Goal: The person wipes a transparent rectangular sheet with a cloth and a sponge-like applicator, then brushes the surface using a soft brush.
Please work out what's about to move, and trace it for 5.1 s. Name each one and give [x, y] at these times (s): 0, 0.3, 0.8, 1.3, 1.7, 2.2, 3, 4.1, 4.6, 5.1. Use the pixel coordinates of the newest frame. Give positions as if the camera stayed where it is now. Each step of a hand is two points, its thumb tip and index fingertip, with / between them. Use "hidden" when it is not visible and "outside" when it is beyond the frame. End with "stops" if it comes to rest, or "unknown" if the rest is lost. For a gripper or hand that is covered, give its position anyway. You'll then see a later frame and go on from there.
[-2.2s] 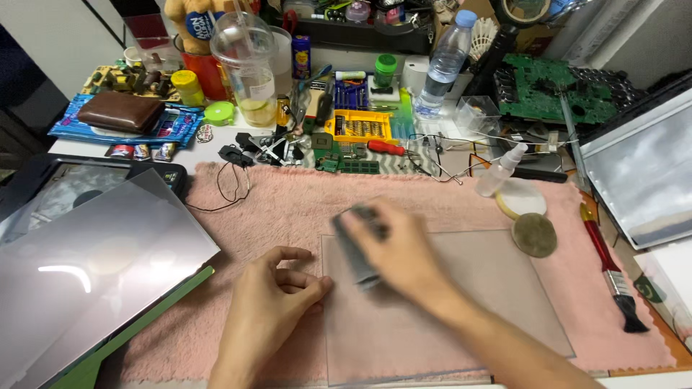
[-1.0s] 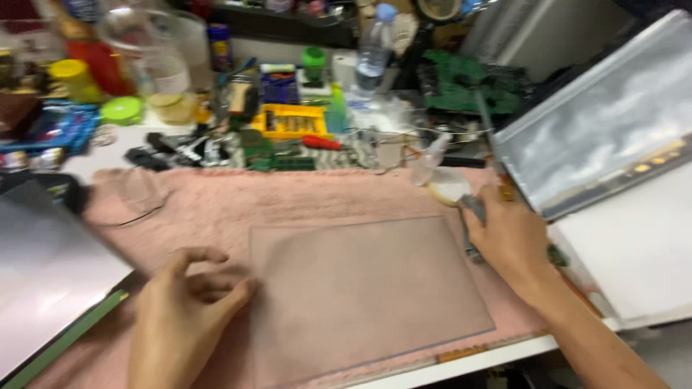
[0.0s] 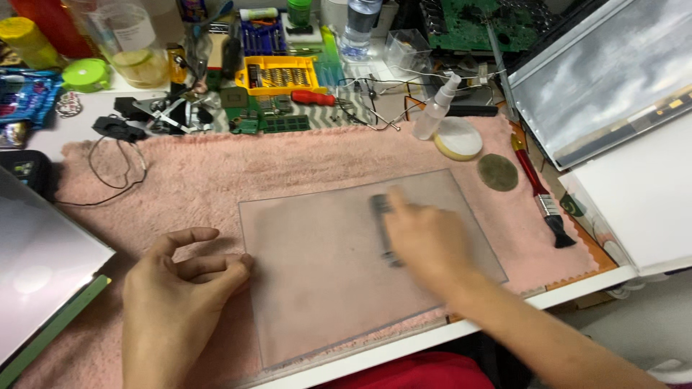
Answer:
transparent rectangular sheet: [362, 259] [368, 258] [366, 231] [359, 232] [349, 230] [315, 234] [369, 237] [352, 257] [353, 258] [366, 257]
folded grey cloth: [386, 229] [475, 211] [299, 289] [326, 272] [456, 213] [502, 185] hidden [272, 232] [287, 248] [290, 344]
left hand: [241, 266]/[220, 242] [247, 264]/[220, 240] [244, 249]/[191, 216] [256, 264]/[199, 220] [256, 264]/[200, 222] [194, 263]/[205, 240] [227, 257]/[224, 223] [223, 290]/[205, 189] [233, 275]/[224, 194] [217, 271]/[243, 216]
right hand: [394, 215]/[395, 197] [475, 197]/[486, 180] [283, 265]/[298, 261] [330, 257]/[330, 248] [453, 200]/[465, 190] [501, 160]/[499, 165] unknown

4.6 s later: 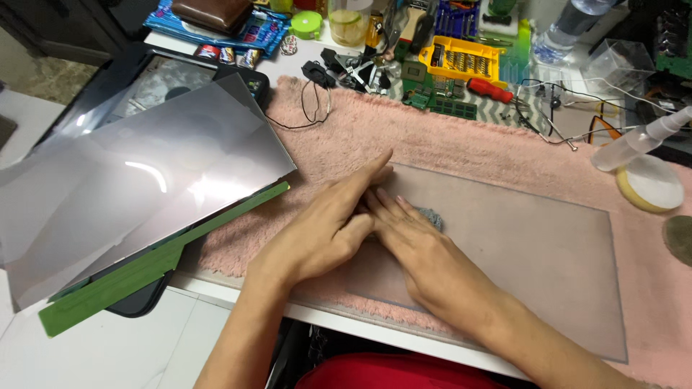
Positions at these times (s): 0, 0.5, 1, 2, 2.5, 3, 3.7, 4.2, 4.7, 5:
transparent rectangular sheet: [487, 254] [493, 260] [492, 259] [473, 255] [477, 261] [485, 257] [486, 257] [471, 254] [484, 259] [484, 259]
folded grey cloth: [416, 220] [391, 301] [437, 190] [465, 197] [483, 319] [516, 204] [585, 260] [569, 286] [691, 306] [667, 265]
left hand: [371, 222]/[390, 152] [356, 214]/[393, 177] [376, 212]/[401, 180] [403, 242]/[412, 197] [403, 248]/[411, 200] [457, 260]/[469, 205] [476, 275]/[495, 210] [498, 315]/[523, 229] [499, 260]/[499, 192] [371, 204]/[321, 155]
right hand: [414, 257]/[361, 209] [399, 339]/[344, 299] [451, 215]/[404, 168] [477, 227]/[434, 178] [470, 364]/[434, 317] [534, 243]/[488, 187] [613, 286]/[572, 245] [582, 313]/[539, 271] outside/[664, 278] [691, 251]/[669, 220]

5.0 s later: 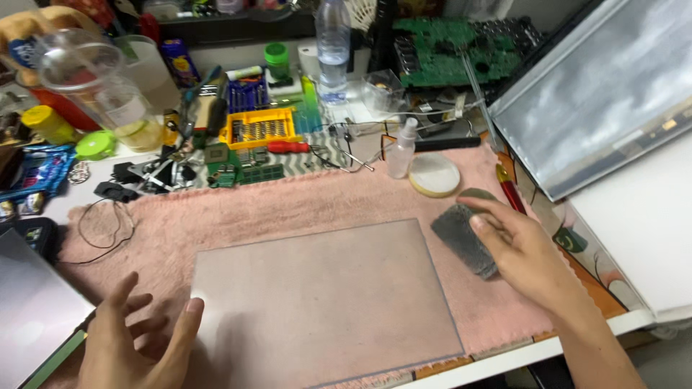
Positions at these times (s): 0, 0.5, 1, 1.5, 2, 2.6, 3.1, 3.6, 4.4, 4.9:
transparent rectangular sheet: [319, 305] [327, 306] [319, 291] [350, 263] [352, 272] [330, 306] [330, 308] [306, 312] [329, 299] [333, 302]
folded grey cloth: [467, 238] [463, 243] [474, 244] [500, 238] [494, 240] [303, 290] [272, 262] [432, 235] [346, 264] [329, 299]
left hand: [200, 301]/[135, 273] [212, 311]/[193, 275] [199, 305]/[212, 269] [195, 305]/[199, 262] [199, 308]/[206, 265] [208, 306]/[196, 276] [213, 309]/[188, 284] [191, 311]/[159, 292] [223, 310]/[200, 296] [216, 321]/[206, 287]
right hand: [473, 221]/[456, 201] [459, 238]/[459, 211] [470, 237]/[462, 219] [477, 258]/[466, 227] [474, 247]/[465, 218] [326, 255]/[340, 228] [293, 253]/[290, 240] [438, 207]/[451, 209] [360, 248]/[359, 240] [340, 253]/[349, 245]

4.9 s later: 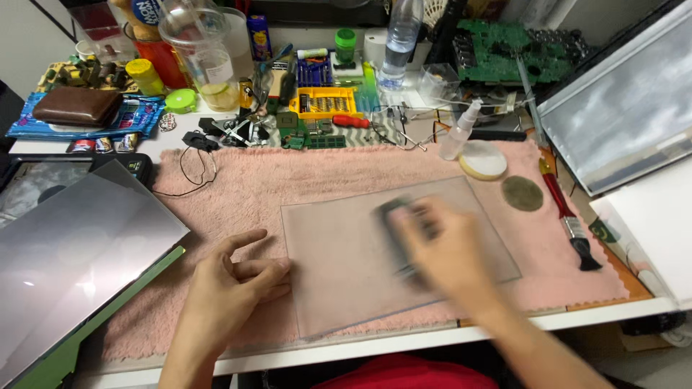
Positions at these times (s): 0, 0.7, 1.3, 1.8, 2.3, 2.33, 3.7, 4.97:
transparent rectangular sheet: [391, 254] [376, 250] [362, 234] [385, 251] [388, 257] [387, 257] [357, 244] [391, 237]
folded grey cloth: [405, 238] [487, 241] [522, 216] [558, 189] stops
left hand: [284, 261]/[271, 235] [287, 269]/[281, 244] [245, 254]/[253, 234] [245, 265]/[252, 241] [245, 269]/[254, 243] [244, 269]/[253, 243] [232, 258]/[232, 235] [254, 254]/[254, 233]
right hand: [397, 215]/[402, 212] [475, 228]/[487, 224] [503, 196]/[489, 183] [529, 218]/[511, 205] [529, 221]/[507, 209] [528, 221]/[505, 209] [468, 242]/[463, 201] [535, 238]/[514, 222]

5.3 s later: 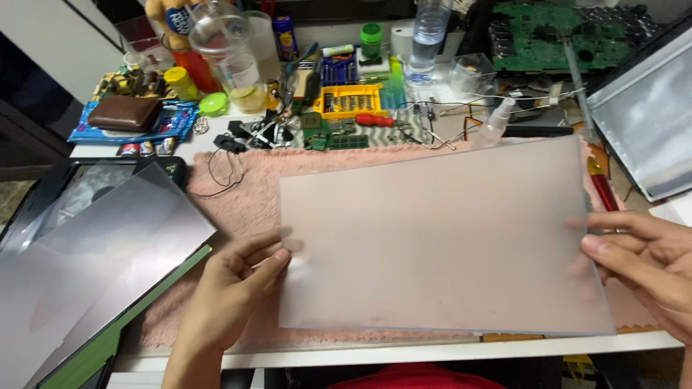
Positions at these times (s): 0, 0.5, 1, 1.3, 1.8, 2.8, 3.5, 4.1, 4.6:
transparent rectangular sheet: [435, 240] [447, 239] [443, 239] [444, 241] [444, 242] [446, 243] [381, 252] [391, 246] [418, 248]
round white and yellow sponge applicator: [519, 158] [519, 158] [519, 158] [519, 158] [519, 158] [519, 158] [519, 158] [523, 159] [430, 211]
left hand: [284, 256]/[288, 231] [287, 260]/[294, 234] [286, 265]/[289, 237] [286, 266]/[288, 239] [286, 265]/[289, 241] [287, 266]/[295, 252] [279, 270]/[279, 259] [293, 248]/[285, 232] [311, 258]/[305, 245]
right hand: [590, 243]/[577, 220] [602, 235]/[586, 215] [600, 236]/[580, 216] [603, 238]/[585, 217] [603, 238]/[583, 216] [604, 239]/[585, 217] [587, 222]/[575, 203] [513, 175]/[519, 150] [434, 239]/[424, 203]

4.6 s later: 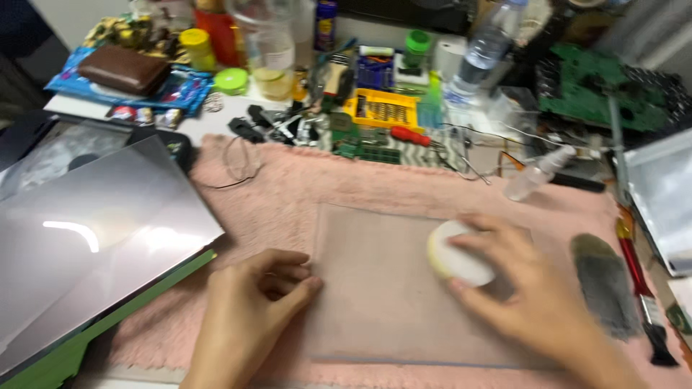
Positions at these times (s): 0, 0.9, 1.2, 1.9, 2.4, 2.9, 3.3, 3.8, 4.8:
round white and yellow sponge applicator: [461, 254] [343, 238] [342, 237] [335, 237] [347, 262] [324, 309] [335, 339] [356, 305] [347, 273]
left hand: [318, 282]/[312, 265] [323, 293]/[301, 278] [321, 293]/[297, 275] [318, 291]/[297, 262] [315, 294]/[310, 229] [286, 291]/[320, 243] [310, 281]/[325, 253] [321, 286]/[327, 255] [319, 286]/[327, 248]
right hand: [457, 284]/[452, 242] [341, 265]/[329, 244] [347, 262]/[329, 246] [342, 268]/[319, 250] [343, 289]/[322, 278] [329, 343]/[311, 328] [338, 371]/[328, 366] [356, 343]/[348, 338] [352, 296]/[345, 295]

